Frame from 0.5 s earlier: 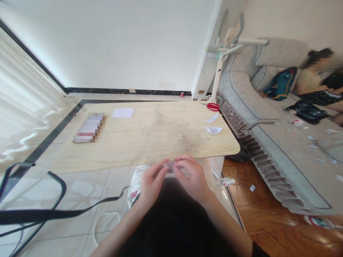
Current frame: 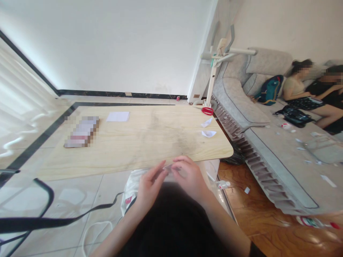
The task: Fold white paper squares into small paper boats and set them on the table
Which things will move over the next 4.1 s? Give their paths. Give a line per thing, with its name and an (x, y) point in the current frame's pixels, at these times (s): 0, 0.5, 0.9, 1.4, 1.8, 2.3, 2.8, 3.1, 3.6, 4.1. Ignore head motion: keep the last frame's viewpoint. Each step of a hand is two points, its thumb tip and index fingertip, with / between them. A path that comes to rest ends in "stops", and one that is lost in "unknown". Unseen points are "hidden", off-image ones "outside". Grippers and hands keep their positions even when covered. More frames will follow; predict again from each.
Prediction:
small folded white paper boat: (169, 168) (209, 136) (206, 135) (206, 125) (203, 119) (203, 116) (212, 120) (212, 126) stops
white paper boat: (208, 133) (208, 133) (205, 133) (204, 123) (201, 116) (201, 114) (205, 117) stops
white paper boat: (206, 123) (206, 123) (206, 123) (206, 123) (200, 114) stops
left hand: (166, 171)/(166, 162) (163, 170)/(167, 164) (162, 168)/(167, 170) (162, 166)/(167, 171) (160, 165)/(164, 172) stops
right hand: (175, 169)/(172, 170) (212, 139)/(211, 141) (211, 135)/(210, 137) (211, 127)/(209, 128) (207, 121)/(205, 122) (207, 117)/(206, 119) (215, 120)/(214, 122) (214, 124)/(213, 125) stops

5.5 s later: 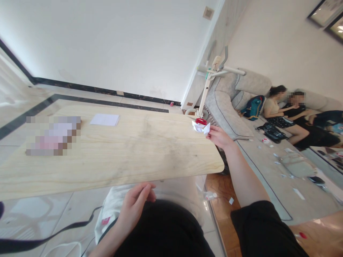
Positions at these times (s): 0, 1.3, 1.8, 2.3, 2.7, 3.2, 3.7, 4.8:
small folded white paper boat: (207, 129) (205, 136) (182, 156) (163, 174) (162, 185) (160, 190) (159, 188) (160, 186)
left hand: (152, 185)/(156, 195) (152, 186)/(156, 195) (160, 172)/(165, 165) (163, 179)/(161, 180) (161, 189)/(161, 192) (158, 190)/(160, 196) (157, 188)/(154, 195) (159, 192)/(160, 181)
right hand: (206, 131)/(202, 130) (206, 137)/(204, 137) (183, 158)/(183, 158) (169, 174)/(169, 173) (167, 185)/(166, 187) (165, 188)/(165, 193) stops

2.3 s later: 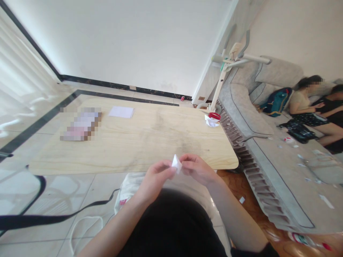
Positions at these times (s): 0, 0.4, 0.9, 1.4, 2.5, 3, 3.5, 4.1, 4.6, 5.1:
small folded white paper boat: (176, 164) (175, 174) (173, 178) (172, 177) (172, 175) (172, 173) (171, 169) (170, 171) stops
left hand: (176, 168)/(174, 170) (174, 178)/(174, 181) (171, 178)/(173, 184) (170, 176)/(167, 183) (172, 181)/(173, 171) (171, 177)/(172, 172) (169, 172)/(175, 169) (169, 174)/(174, 171) (169, 173)/(176, 168) (163, 169)/(172, 169)
right hand: (182, 165)/(181, 164) (180, 175)/(179, 177) (178, 178)/(178, 183) (177, 176)/(177, 181) (177, 176)/(177, 181) (175, 176)/(174, 179) (173, 176)/(169, 174) (176, 172)/(173, 172) (177, 173)/(173, 175) (178, 174)/(175, 170)

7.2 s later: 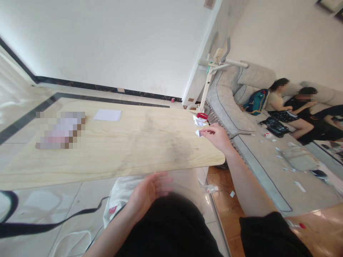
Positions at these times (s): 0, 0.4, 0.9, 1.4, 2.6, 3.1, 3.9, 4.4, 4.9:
small folded white paper boat: (198, 132) (204, 126) (202, 128) stops
white paper square: (108, 115) (108, 115) (108, 115) (108, 115) (108, 115) (108, 115) (113, 113) (113, 113) (111, 103)
right hand: (201, 133)/(199, 132) (207, 126)/(205, 127) (204, 128)/(202, 129) (205, 128)/(203, 128) (212, 146)/(211, 142) (208, 149)/(207, 145) (192, 150)/(190, 147) (190, 150)/(188, 148) (195, 146)/(193, 145)

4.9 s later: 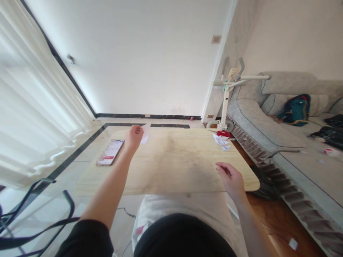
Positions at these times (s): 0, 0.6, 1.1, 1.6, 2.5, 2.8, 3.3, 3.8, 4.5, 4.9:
white paper square: (145, 131) (181, 175) (186, 192) (189, 189) (187, 185) stops
left hand: (142, 129)/(142, 129) (170, 163)/(169, 166) (175, 174)/(175, 178) (183, 185)/(183, 187) (179, 183)/(180, 183) (178, 183)/(180, 182) (178, 185)/(182, 182) (179, 186)/(182, 185) (177, 187)/(179, 181) (176, 186)/(178, 181)
right hand: (218, 167)/(216, 165) (195, 170)/(192, 168) (190, 185)/(191, 194) (194, 183)/(194, 191) (194, 185)/(190, 185) (194, 185)/(190, 184) stops

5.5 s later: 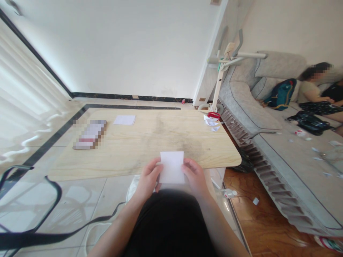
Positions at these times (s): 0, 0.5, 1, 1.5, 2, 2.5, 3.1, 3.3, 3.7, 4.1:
white paper square: (172, 167) (173, 168) (173, 168) (170, 176) (171, 172) (172, 172) (172, 174) (172, 178) (171, 172) (174, 171)
left hand: (164, 165)/(167, 160) (164, 164)/(167, 161) (164, 164)/(168, 161) (161, 174)/(164, 169) (161, 171)/(164, 167) stops
right hand: (181, 165)/(179, 162) (181, 165)/(179, 163) (181, 166)/(179, 163) (179, 175)/(176, 173) (178, 169)/(177, 166) (179, 169)/(178, 167) (181, 170)/(179, 167) (181, 170)/(179, 169) (183, 168)/(179, 162) (180, 168)/(179, 172)

